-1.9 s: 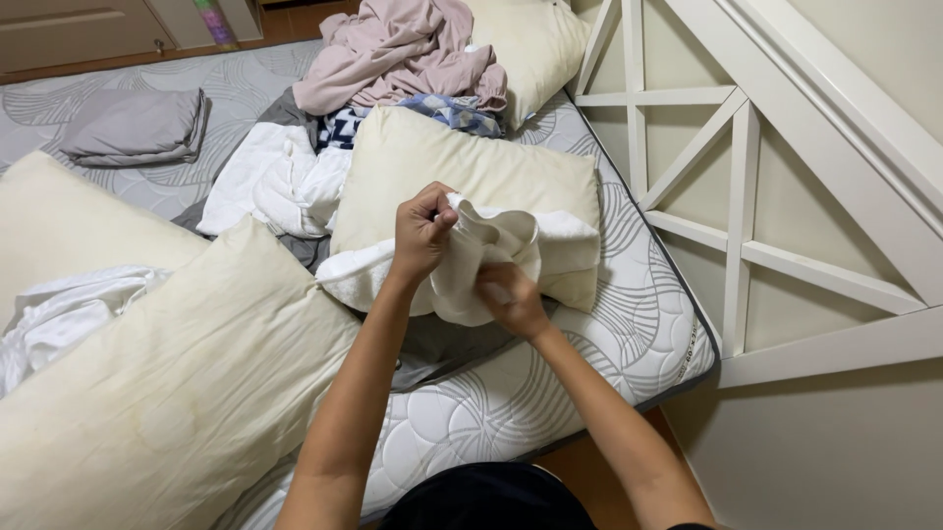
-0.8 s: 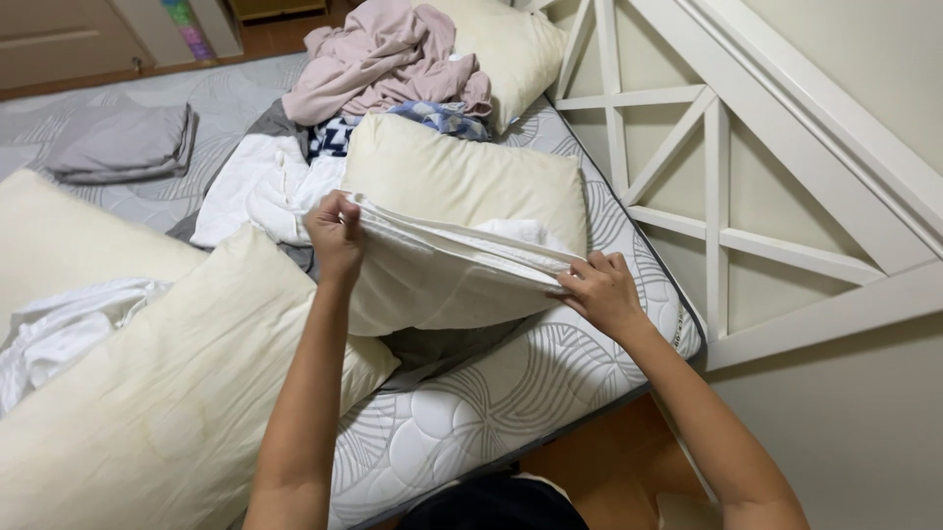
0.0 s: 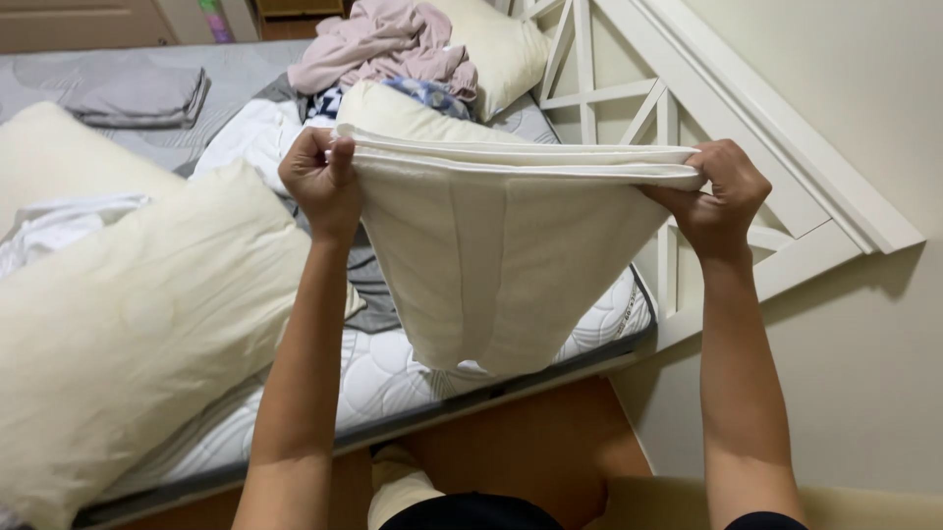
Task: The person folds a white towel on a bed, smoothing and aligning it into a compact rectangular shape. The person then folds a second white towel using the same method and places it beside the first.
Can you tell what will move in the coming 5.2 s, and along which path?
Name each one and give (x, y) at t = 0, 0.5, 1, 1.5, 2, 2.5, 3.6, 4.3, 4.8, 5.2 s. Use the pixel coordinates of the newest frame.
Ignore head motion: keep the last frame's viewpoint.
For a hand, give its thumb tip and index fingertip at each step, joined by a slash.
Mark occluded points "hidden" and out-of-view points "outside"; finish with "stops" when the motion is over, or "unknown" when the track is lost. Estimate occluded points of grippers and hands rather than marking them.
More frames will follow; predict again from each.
white towel with dark label: (498, 253) (463, 376) (444, 347) (428, 346) (408, 257) (390, 117) (410, 325) (414, 321) (413, 316) (434, 292)
left hand: (346, 144)/(339, 161) (361, 317)/(336, 306) (374, 311)/(351, 279) (365, 287)/(364, 277) (287, 162)/(282, 164) (237, 110)/(235, 95) (336, 309)/(338, 305) (357, 340)/(349, 348) (378, 319)/(363, 324) (389, 301)/(365, 298)
right hand: (635, 177)/(690, 174) (557, 296)/(583, 287) (535, 269)/(543, 256) (499, 312)/(501, 294) (476, 158)/(484, 152) (524, 121)/(525, 80) (486, 318)/(483, 314) (456, 312)/(473, 329) (447, 310)/(456, 316) (481, 293)/(493, 294)

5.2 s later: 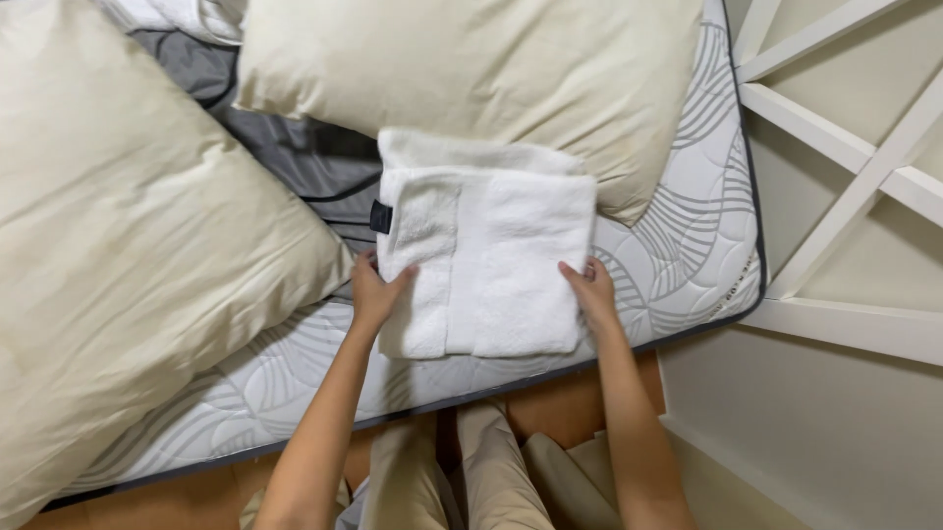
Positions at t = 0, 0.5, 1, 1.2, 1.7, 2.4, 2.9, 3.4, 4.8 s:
white towel with dark label: (486, 253) (462, 260) (459, 277) (483, 248) (468, 276) (474, 271) (475, 279) stops
left hand: (418, 270)/(380, 250) (407, 249)/(379, 236) (396, 254)/(390, 242) (407, 244)/(402, 257) (393, 321)/(379, 323) (412, 281)/(404, 266) (407, 331)/(388, 332) (407, 284)/(394, 274) (435, 284)/(422, 255)
right hand: (559, 266)/(572, 254) (528, 267)/(527, 251) (556, 309)/(549, 268) (575, 235)/(574, 226) (532, 305)/(542, 316) (554, 273)/(539, 270) (575, 285)/(545, 300) (542, 285)/(547, 269) (468, 227)/(456, 172)

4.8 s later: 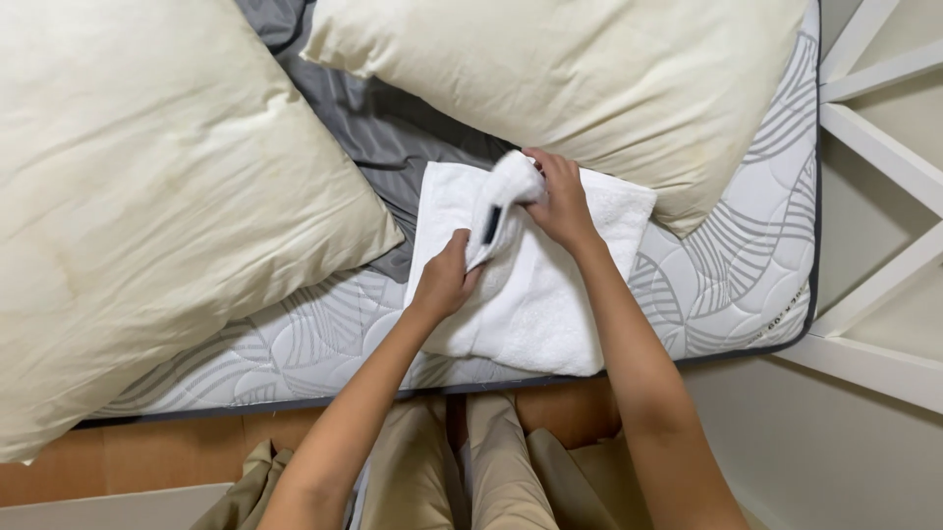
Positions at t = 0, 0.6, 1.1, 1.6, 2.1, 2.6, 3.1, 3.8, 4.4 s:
white towel with dark label: (523, 268) (522, 263) (521, 263) (513, 273) (521, 270) (524, 279) (514, 276) (528, 262) (530, 219)
left hand: (479, 264)/(470, 232) (449, 307)/(449, 273) (432, 340)/(427, 328) (412, 325)/(403, 342) (521, 303)/(518, 269) (480, 266)/(452, 230) (393, 302)/(413, 281) (435, 287)/(434, 249) (439, 196)/(425, 224)
right hand: (523, 210)/(520, 149) (479, 213)/(491, 178) (601, 291)/(632, 300) (591, 334)/(594, 330) (526, 280)/(535, 251) (588, 271)/(607, 245) (622, 333)/(597, 311) (596, 308)/(603, 282) (630, 226)/(617, 248)

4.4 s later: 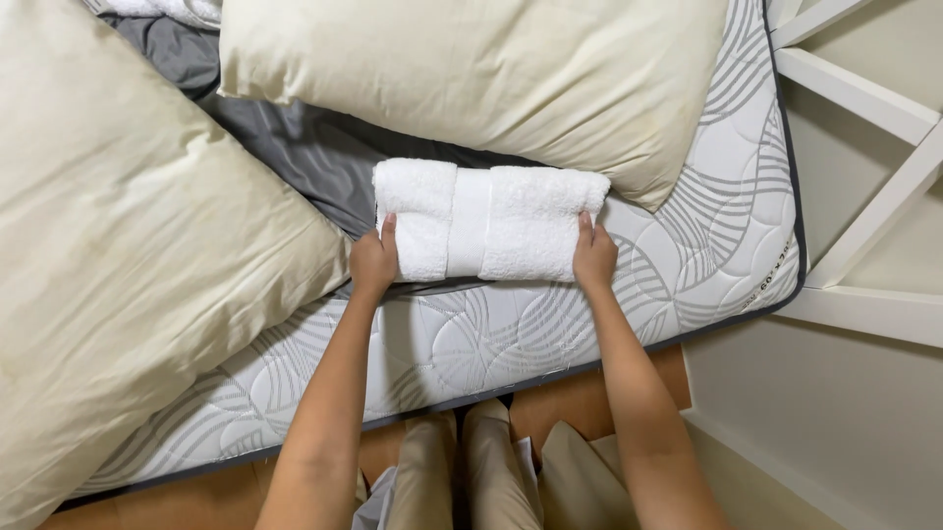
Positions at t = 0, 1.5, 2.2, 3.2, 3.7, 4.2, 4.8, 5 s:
white towel with dark label: (486, 222) (486, 233) (493, 225) (477, 229) (468, 245) (467, 277) (414, 220) (436, 211)
left hand: (391, 215)/(386, 245) (394, 203)/(394, 220) (492, 224)/(475, 183) (459, 240)/(446, 190) (408, 208)/(333, 195) (390, 240)/(381, 237) (307, 184)/(312, 193) (343, 158)/(333, 163)
right hand: (584, 213)/(578, 236) (591, 180)/(582, 192) (497, 240)/(501, 197) (516, 222)/(532, 182) (527, 230)/(559, 218) (547, 267)/(558, 260) (496, 195)/(502, 193) (517, 215)/(522, 213)

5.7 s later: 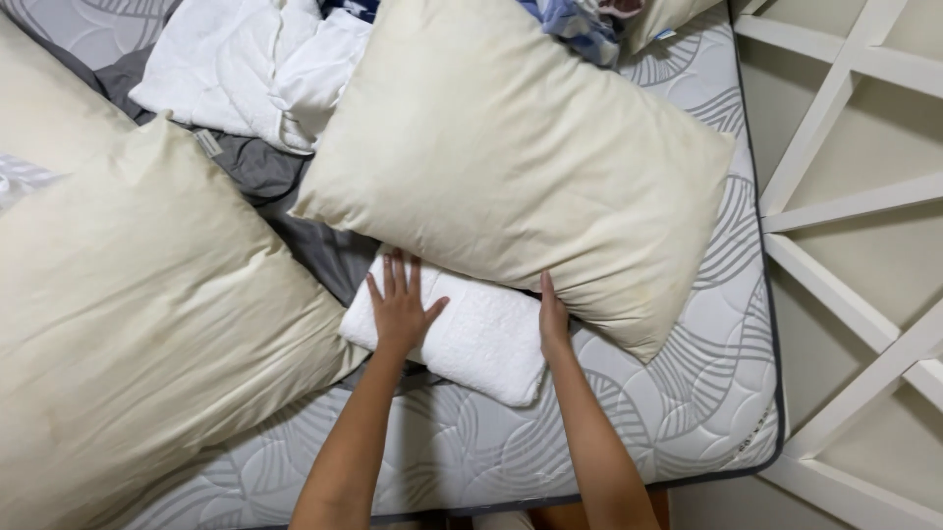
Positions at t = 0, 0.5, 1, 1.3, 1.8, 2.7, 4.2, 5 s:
cream pillow: (513, 169) (528, 168) (583, 158) (686, 180) (685, 181) (667, 171) stops
thin white cloth: (321, 71) (321, 71) (321, 71) (321, 71) (321, 71) (321, 71) (440, 205) (477, 159)
left hand: (449, 299)/(415, 254) (510, 231)/(498, 228) (588, 225)/(602, 217) (659, 156)/(654, 156) (594, 234)/(567, 217) (363, 209)/(346, 166) (469, 282)/(467, 243) (267, 93)/(246, 80)
right hand: (543, 280)/(543, 276) (567, 299)/(560, 324) (773, 290)/(770, 291) (754, 351)/(729, 358) (642, 272)/(684, 244) (430, 218)/(437, 194) (488, 285)/(473, 259) (709, 131)/(682, 123)

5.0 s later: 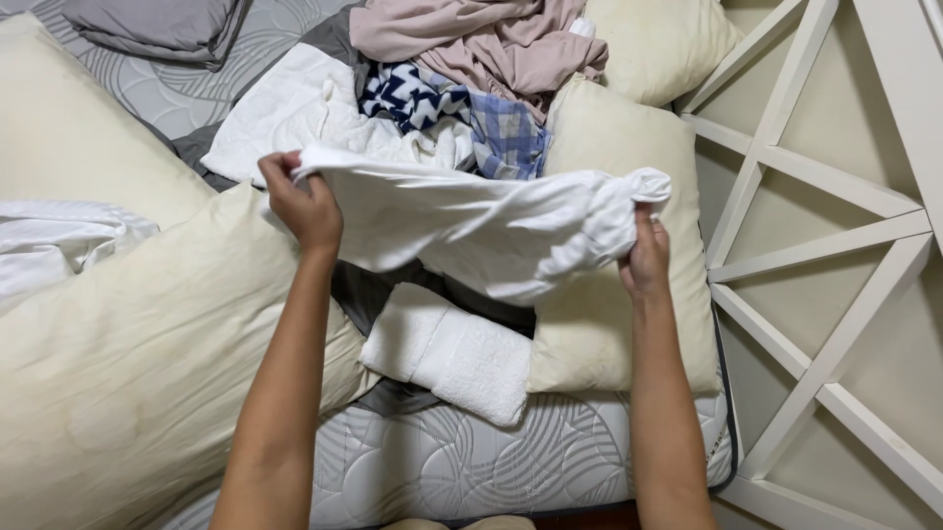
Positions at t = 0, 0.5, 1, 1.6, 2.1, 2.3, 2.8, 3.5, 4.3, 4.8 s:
thin white cloth: (471, 221) (420, 248) (442, 253) (406, 258) (437, 262) (439, 265) (456, 255) (454, 244) (449, 197) (443, 230)
left hand: (318, 170)/(304, 161) (474, 273)/(465, 266) (452, 247)/(431, 244) (461, 268)/(463, 257) (414, 272)/(417, 261) (383, 256)/(385, 244) (430, 251)/(424, 223) (457, 255)/(466, 254) (414, 173)/(444, 149) (375, 197)/(377, 179)
right hand: (643, 206)/(625, 199) (528, 259)/(508, 251) (563, 243)/(554, 226) (464, 303)/(474, 265) (582, 244)/(583, 234) (558, 257)/(540, 257) (571, 216)/(519, 212) (558, 205)/(547, 200) (520, 217)/(528, 192) (536, 236)/(541, 203)

